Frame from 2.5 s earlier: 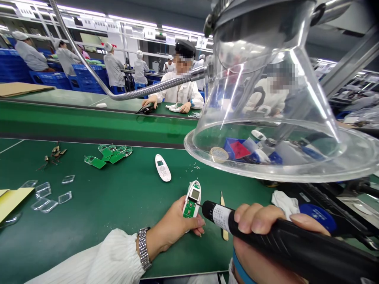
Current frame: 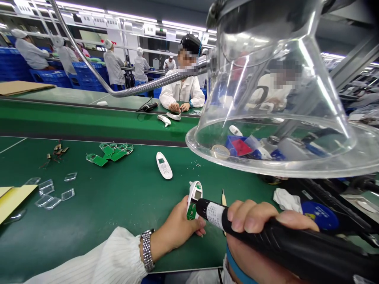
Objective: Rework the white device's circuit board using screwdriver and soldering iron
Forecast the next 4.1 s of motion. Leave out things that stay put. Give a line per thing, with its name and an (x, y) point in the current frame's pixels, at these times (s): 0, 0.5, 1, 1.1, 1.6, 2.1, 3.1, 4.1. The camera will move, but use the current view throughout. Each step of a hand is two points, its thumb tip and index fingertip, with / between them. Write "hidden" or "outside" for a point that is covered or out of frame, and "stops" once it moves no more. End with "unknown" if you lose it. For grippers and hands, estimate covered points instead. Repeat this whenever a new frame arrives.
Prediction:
black electric screwdriver: hidden (293, 251) (307, 260) (312, 265) outside (307, 244) (272, 223) (272, 223)
white device housing: (193, 200) (194, 202) (187, 201) (188, 200) (204, 161) (210, 146) (180, 185) (182, 185)
green circuit board with display: (192, 207) (193, 208) (187, 197) (188, 197) (204, 159) (210, 146) (181, 187) (183, 186)
wooden-handled pick tool: (224, 202) (224, 202) (224, 202) (224, 202) (224, 202) (224, 202) (199, 225) (196, 214)
left hand: (211, 221)/(201, 207) (213, 223)/(202, 208) (205, 207)/(197, 199) (205, 208)/(197, 199) (223, 169)/(215, 167) (225, 150)/(220, 149) (174, 175)/(186, 176) (176, 176)/(188, 177)

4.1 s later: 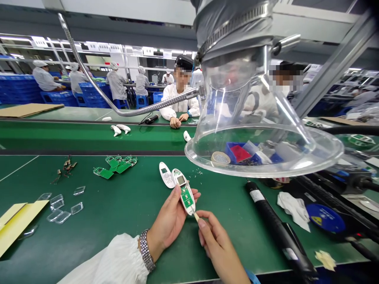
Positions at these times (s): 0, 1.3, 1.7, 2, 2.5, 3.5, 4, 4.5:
black electric screwdriver: (277, 229) (277, 229) (277, 229) (277, 229) (277, 229) (277, 229) (306, 235) (329, 202)
white device housing: (185, 193) (183, 194) (184, 197) (188, 202) (192, 197) (192, 226) (195, 224) (203, 217)
green circuit board with display: (187, 195) (207, 199) (196, 205) (202, 217) (207, 215) (186, 251) (204, 258) (220, 254)
wooden-handled pick tool: (200, 222) (221, 216) (230, 225) (260, 231) stops
left hand: (179, 185)/(190, 185) (191, 192)/(188, 189) (188, 190)/(191, 191) (189, 192)/(197, 205) (198, 200)/(198, 196) (198, 222)/(194, 230) (202, 221)/(201, 218) (202, 216)/(214, 216)
right hand: (198, 216)/(192, 215) (220, 225)/(215, 206) (232, 228)/(221, 214) (226, 218)/(222, 201) (205, 205)/(205, 190) unknown

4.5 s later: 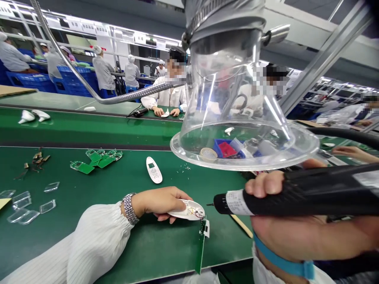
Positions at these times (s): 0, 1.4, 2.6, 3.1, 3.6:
green circuit board with display: (201, 245) (205, 242) (202, 250) (205, 253) (215, 252)
left hand: (186, 209)/(198, 209) (186, 204)/(196, 208) (198, 211)/(203, 209) (199, 209)/(201, 215) (198, 207)/(201, 214)

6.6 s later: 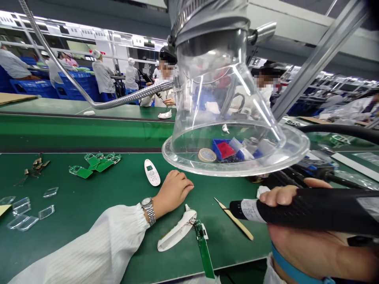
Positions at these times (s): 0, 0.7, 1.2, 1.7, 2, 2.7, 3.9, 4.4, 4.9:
black electric screwdriver: (308, 210) (254, 215) stops
white device housing: (177, 232) (177, 232) (175, 223) (171, 225) (169, 217) (145, 217) stops
green circuit board with display: (204, 250) (204, 250) (188, 236) (161, 208) (158, 204) (144, 198) stops
pale green ring cap: hidden hidden hidden (188, 211) (194, 207) (184, 219) hidden hidden (191, 235)
left hand: (193, 186)/(193, 188) (206, 204)/(201, 190) (181, 214)/(191, 209) (180, 236)/(184, 226) (179, 226)/(180, 217) (192, 241)/(188, 214) unknown
right hand: outside/(303, 176) (271, 217)/(247, 213) (198, 203)/(189, 198) (188, 195)/(188, 212) (189, 187)/(198, 208) (184, 199)/(188, 211) unknown

